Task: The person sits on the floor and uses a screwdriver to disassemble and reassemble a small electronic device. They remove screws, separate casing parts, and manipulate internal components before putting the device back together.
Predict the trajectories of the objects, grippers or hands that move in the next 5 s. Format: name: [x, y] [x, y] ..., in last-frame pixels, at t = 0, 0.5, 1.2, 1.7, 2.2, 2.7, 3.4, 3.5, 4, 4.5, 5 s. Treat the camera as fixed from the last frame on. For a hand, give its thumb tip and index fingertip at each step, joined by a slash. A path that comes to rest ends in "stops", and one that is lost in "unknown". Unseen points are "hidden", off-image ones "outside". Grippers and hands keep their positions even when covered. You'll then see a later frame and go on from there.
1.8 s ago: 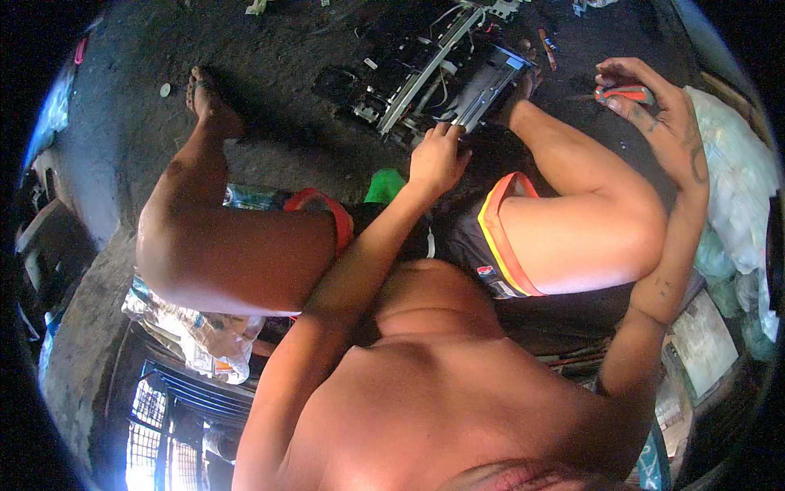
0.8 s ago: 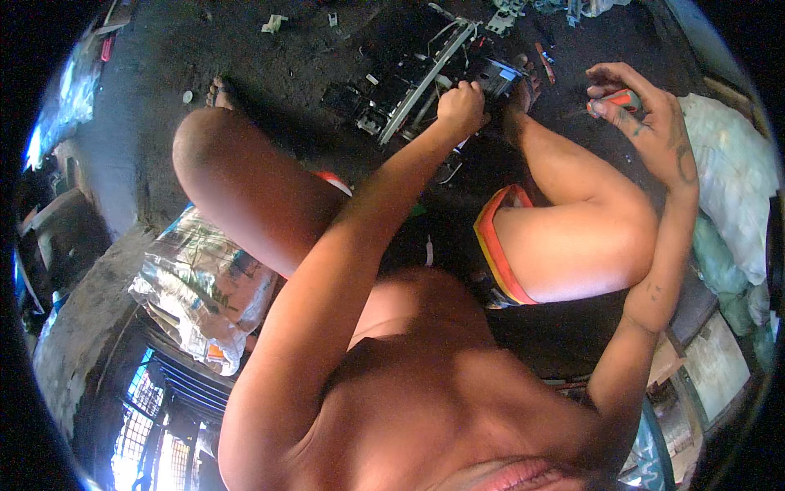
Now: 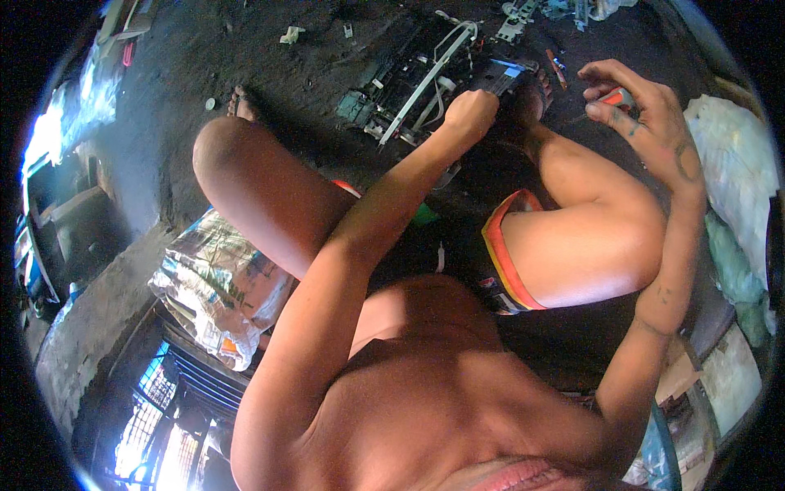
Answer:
black printer body: [429, 81] [428, 85] [443, 105] [441, 110] [431, 103] [425, 95] [333, 19] [326, 19] outside [313, 7] [319, 21]
orange-handled screwdriver: [611, 101] [606, 95] [599, 83] [589, 84] [590, 85] [598, 87] [606, 101] [613, 106] [611, 103] [601, 105] [582, 97]
left hand: [487, 116]/[483, 110] [490, 128]/[481, 113] [402, 69]/[395, 57] [387, 89]/[382, 88] [355, 142]/[363, 131] [361, 93]/[358, 69] [255, 52]/[253, 46] [249, 19]/[247, 10] outside outside/[231, 4] [248, 52]/[232, 48]
right hand: [591, 110]/[586, 75] [587, 98]/[581, 67] [584, 82]/[577, 54] [580, 73]/[572, 47] [582, 84]/[571, 50] [590, 72]/[579, 37] [587, 58]/[575, 24] [597, 63]/[588, 31] [593, 64]/[584, 40] [578, 71]/[572, 49] [557, 68]/[589, 74]

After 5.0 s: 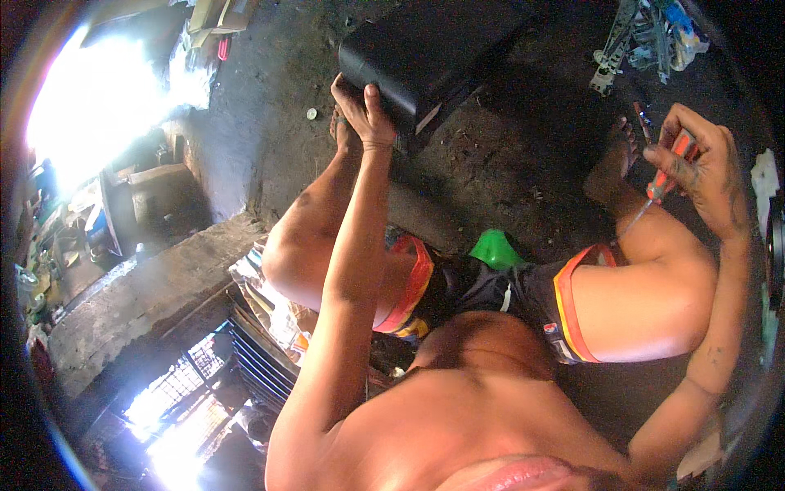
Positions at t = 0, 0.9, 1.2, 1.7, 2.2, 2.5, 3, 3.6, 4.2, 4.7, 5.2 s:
black printer body: [432, 59] [508, 114] [494, 118] [494, 124] [495, 121] [496, 122] [495, 125] [495, 127] [483, 127] [477, 129] [483, 124]
orange-handled screwdriver: [664, 178] [622, 146] [613, 124] [600, 104] [586, 92] [586, 87] [583, 86] [524, 82] [547, 76] [560, 100] [527, 82]
left hand: [365, 80]/[346, 70] [490, 157]/[471, 145] [460, 135]/[459, 131] [476, 146]/[465, 144] [483, 146]/[468, 142] [482, 147]/[474, 139] [488, 148]/[471, 142] [489, 148]/[472, 144] [488, 147]/[471, 146] [481, 151]/[469, 151] [501, 142]/[478, 142]
right hand: [646, 150]/[672, 154] [628, 143]/[637, 136] [618, 137]/[620, 112] [606, 103]/[610, 74] [590, 80]/[595, 61] [587, 72]/[594, 55] [582, 68]/[591, 55] [531, 90]/[534, 56] [563, 62]/[520, 28] [556, 107]/[564, 77] [553, 79]/[498, 92]

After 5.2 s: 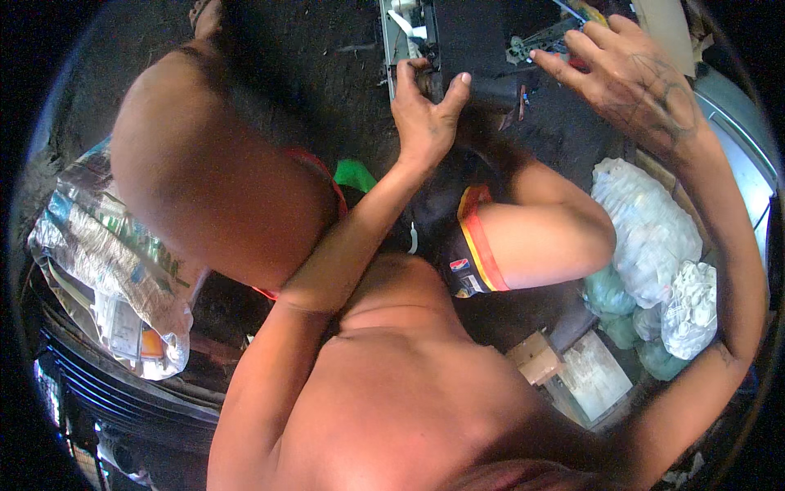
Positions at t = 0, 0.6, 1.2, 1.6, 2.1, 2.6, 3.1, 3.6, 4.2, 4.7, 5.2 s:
black printer body: [451, 52] [452, 50] [454, 47] [453, 47] [453, 38] [465, 27] [463, 24] [447, 36] [456, 23] [451, 10] [438, 24]
orange-handled screwdriver: [574, 63] [586, 70] [584, 69] [588, 67] [597, 78] [585, 74] [577, 54] [566, 56] [478, 48] [462, 64] [518, 35]
left hand: [470, 77]/[424, 65] [469, 85]/[426, 74] [469, 76]/[426, 65] [466, 75]/[422, 67] [441, 67]/[410, 60] [444, 68]/[420, 58] [440, 67]/[415, 53] [430, 66]/[405, 59] [435, 70]/[406, 62] [413, 74]/[395, 68] [413, 68]/[397, 64]
right hand: [593, 76]/[541, 49] [587, 62]/[596, 48] [615, 78]/[600, 52] [611, 73]/[609, 32] [598, 82]/[607, 49] [593, 47]/[596, 49] [548, 75]/[557, 47] [526, 67]/[531, 46] [490, 74]/[502, 57] [469, 81]/[478, 70] [508, 52]/[510, 39]

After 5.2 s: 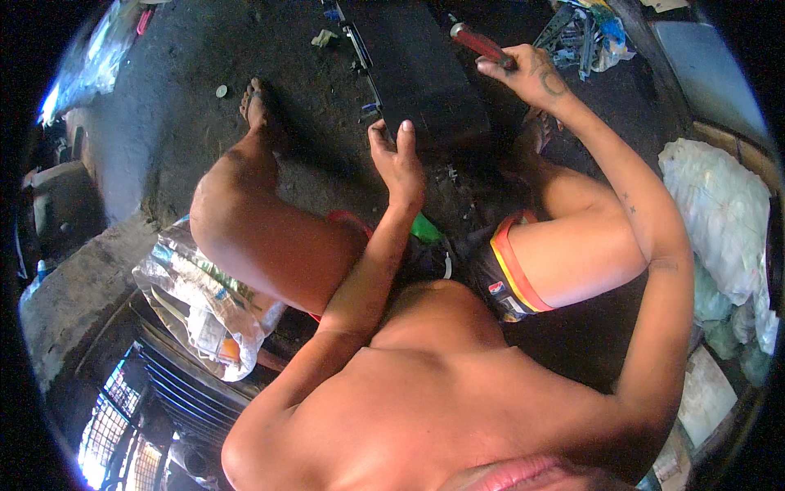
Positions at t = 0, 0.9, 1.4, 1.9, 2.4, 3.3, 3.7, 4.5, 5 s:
black printer body: [411, 74] [419, 99] [404, 55] [392, 69] [418, 68] [353, 141] [348, 138] [351, 119] [353, 110]
orange-handled screwdriver: [487, 49] [424, 65] [425, 71] [445, 130] [407, 159] [310, 257] [312, 258] [316, 261] [354, 247]
black vented plastic cover panel: hidden hidden hidden hidden hidden [355, 200] [356, 210] [369, 180] [406, 147]
left hand: [404, 119]/[396, 119] [410, 133]/[392, 133] [434, 144]/[423, 149] [445, 144]/[431, 140] [415, 40]/[411, 20] [354, 105]/[342, 82] [351, 113]/[336, 92] [361, 93]/[349, 75] [374, 75]/[355, 54]
right hand: [484, 70]/[484, 56] [438, 73]/[439, 61] [441, 74]/[416, 57] [452, 114]/[427, 89] [423, 142]/[415, 118] [328, 236]/[328, 220] [321, 242]/[325, 231] [336, 229]/[343, 221] [374, 221]/[379, 210]

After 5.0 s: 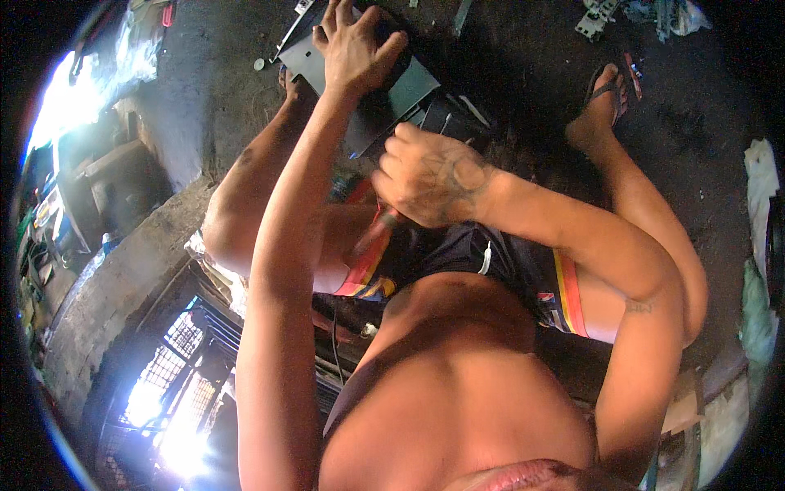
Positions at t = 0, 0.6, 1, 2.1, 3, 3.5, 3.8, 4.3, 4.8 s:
black printer body: [374, 80] [370, 82] [389, 64] [408, 59] stops
orange-handled screwdriver: [374, 236] [615, 92] hidden hidden hidden hidden hidden hidden outside
black vented plastic cover panel: [435, 120] [600, 127] [696, 68] [683, 46] [679, 41] hidden hidden hidden hidden
left hand: [397, 35]/[373, 14] [383, 21]/[357, 1] outside outside unknown
right hand: [397, 207]/[405, 194] [641, 108]/[642, 87] unknown

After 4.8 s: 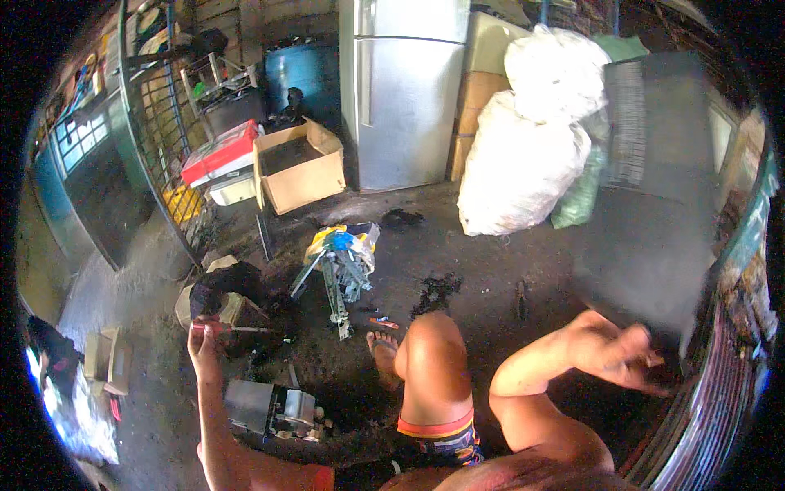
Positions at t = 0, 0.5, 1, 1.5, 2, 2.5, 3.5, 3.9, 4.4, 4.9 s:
black printer body: [270, 409] [270, 409] [270, 409] [270, 409] [257, 404] [289, 377] [297, 370] [296, 376] [284, 352] [241, 378]
orange-handled screwdriver: [227, 328] [215, 339] [200, 358] [224, 325] [250, 293] [279, 304] [351, 264] [349, 241] [304, 257] hidden
left hand: [205, 322]/[207, 316] [194, 335]/[199, 328] [212, 352]/[209, 351] [210, 360]/[210, 361] [253, 413]/[263, 422] [275, 348]/[280, 353] [306, 396]/[310, 402] [330, 418]/[322, 424] [293, 384]/[300, 404] [253, 419]/[249, 423]
right hand: [619, 322]/[691, 344] outside [285, 305]/[281, 292] [222, 354]/[226, 348] [246, 313]/[252, 311] [260, 306]/[275, 302] [347, 285]/[349, 278] [338, 257]/[343, 254] [296, 274]/[298, 266] [286, 286]/[295, 281]

